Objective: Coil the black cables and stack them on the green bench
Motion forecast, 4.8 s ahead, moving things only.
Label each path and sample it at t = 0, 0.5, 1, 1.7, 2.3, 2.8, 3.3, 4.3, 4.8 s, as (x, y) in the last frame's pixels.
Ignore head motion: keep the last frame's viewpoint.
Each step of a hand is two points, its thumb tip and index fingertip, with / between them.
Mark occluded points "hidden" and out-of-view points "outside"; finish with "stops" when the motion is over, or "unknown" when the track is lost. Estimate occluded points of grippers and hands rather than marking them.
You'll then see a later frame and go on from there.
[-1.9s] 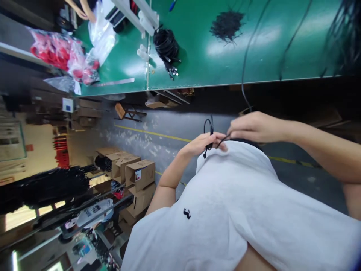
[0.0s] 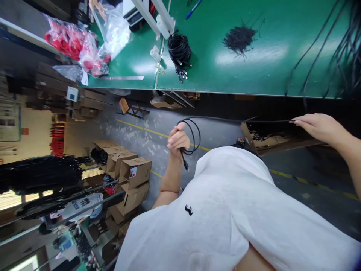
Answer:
black cable: (190, 136) (192, 137) (231, 132) (229, 130) (218, 136) (176, 126) (182, 127) (222, 140) (184, 132)
left hand: (180, 125)/(180, 127) (194, 127)/(198, 127) (229, 125)/(236, 133) (227, 132)/(229, 139) (213, 127)/(207, 139) (153, 122)/(158, 134) (162, 123)/(163, 128) (218, 135)/(218, 146) (170, 124)/(175, 117)
right hand: (295, 124)/(290, 126) (265, 154)/(270, 159) (247, 111)/(245, 120) (240, 126)/(225, 117) (252, 106)/(251, 108) (312, 119)/(322, 126) (317, 150)/(308, 160) (232, 118)/(232, 124) (268, 142)/(268, 147)

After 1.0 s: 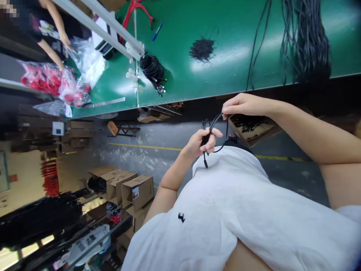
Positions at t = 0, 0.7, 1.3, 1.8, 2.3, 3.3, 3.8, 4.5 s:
black cable: (213, 133) (210, 132) (204, 139) (161, 139) (167, 139) (206, 143) (172, 142) (199, 144)
left hand: (210, 127)/(217, 134) (211, 134)/(213, 140) (194, 134)/(193, 145) (139, 142)/(146, 152) (149, 139)/(150, 144) (203, 139)/(205, 149) (157, 139)/(160, 130) (180, 139)/(186, 135)
right hand: (221, 112)/(224, 119) (216, 127)/(203, 121) (228, 104)/(229, 106) (279, 106)/(291, 109) (286, 134)/(284, 143) (209, 121)/(212, 126) (252, 133)/(254, 138) (259, 103)/(262, 107)

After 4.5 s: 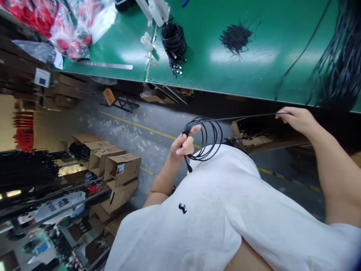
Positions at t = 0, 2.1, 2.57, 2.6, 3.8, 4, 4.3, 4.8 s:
black cable: (203, 139) (213, 137) (223, 146) (224, 148) (213, 124) (219, 137) (216, 140) (216, 135)
left hand: (187, 129)/(195, 127) (226, 147)/(228, 150) (227, 175)/(234, 169) (228, 176)/(234, 170) (211, 127)/(213, 131) (219, 133)/(220, 139) (219, 137)/(220, 141) (213, 137)/(214, 143)
right hand: (273, 116)/(274, 120) (240, 156)/(246, 152) (230, 146)/(220, 133) (226, 145)/(216, 138) (215, 123)/(221, 127) (217, 132)/(214, 116) (219, 130)/(214, 124) (222, 124)/(218, 110)

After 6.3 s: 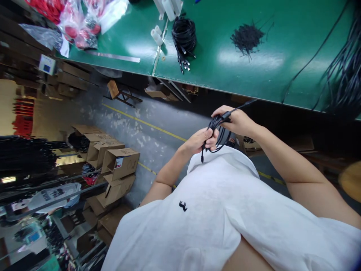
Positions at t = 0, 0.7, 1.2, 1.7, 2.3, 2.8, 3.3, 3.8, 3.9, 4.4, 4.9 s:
black cable: (218, 131) (214, 145) (209, 127) (209, 145) (207, 143) (206, 127) (211, 131) (221, 112) (222, 106) (228, 110) (219, 96)
left hand: (217, 127)/(216, 137) (212, 151)/(214, 152) (202, 122)/(203, 128) (208, 135)/(205, 142) (199, 140)/(200, 141) (199, 136)/(202, 138) (203, 132)/(202, 138) (222, 106)/(217, 119) (225, 107)/(221, 118) (233, 108)/(229, 119) (221, 95)/(219, 109)
right hand: (218, 123)/(212, 117) (215, 137)/(210, 140) (213, 122)/(221, 128) (213, 134)/(211, 133) (212, 138)/(216, 143) (214, 122)/(215, 135) (212, 126)/(212, 118) (224, 108)/(223, 106) (227, 107)/(221, 104) (231, 109)/(226, 110) (256, 65)/(254, 66)

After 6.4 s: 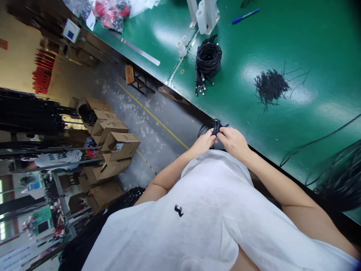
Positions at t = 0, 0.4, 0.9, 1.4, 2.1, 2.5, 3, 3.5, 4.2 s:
black cable: (215, 129) (209, 148) (210, 147) (219, 126) (230, 120) (226, 126) (223, 126) (220, 114) (241, 118)
black twist tie: (217, 134) hidden hidden hidden hidden hidden hidden (231, 118) hidden
left hand: (215, 135)/(217, 135) (218, 140)/(222, 143) (227, 139)/(223, 142) (231, 127)/(236, 116) (240, 128)/(237, 123) (233, 123)/(233, 125) (232, 127)/(231, 123) (233, 118)/(235, 116) (241, 116)/(237, 122)
right hand: (218, 137)/(215, 138) (219, 144)/(221, 143) (224, 141)/(227, 140) (235, 126)/(236, 125) (238, 119)/(240, 119) (231, 121)/(233, 123) (233, 123)/(235, 124) (231, 119)/(231, 125) (242, 120)/(239, 123)

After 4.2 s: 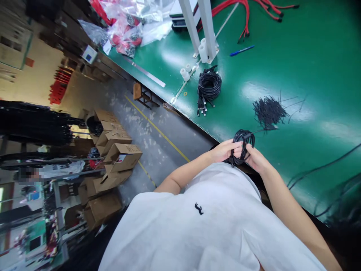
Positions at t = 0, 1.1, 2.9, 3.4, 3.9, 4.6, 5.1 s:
black cable: (243, 145) (212, 86) (211, 83) stops
black cable: hidden hidden (239, 244) (257, 184) (207, 159) (206, 190) (202, 181)
left hand: (243, 141)/(239, 145) (202, 97)/(208, 98) (205, 182)/(203, 184) (213, 183)/(217, 183) (174, 153)/(181, 155) (204, 195)/(206, 197) (194, 172)/(199, 180)
right hand: (244, 142)/(241, 143) (225, 151)/(226, 153) unknown

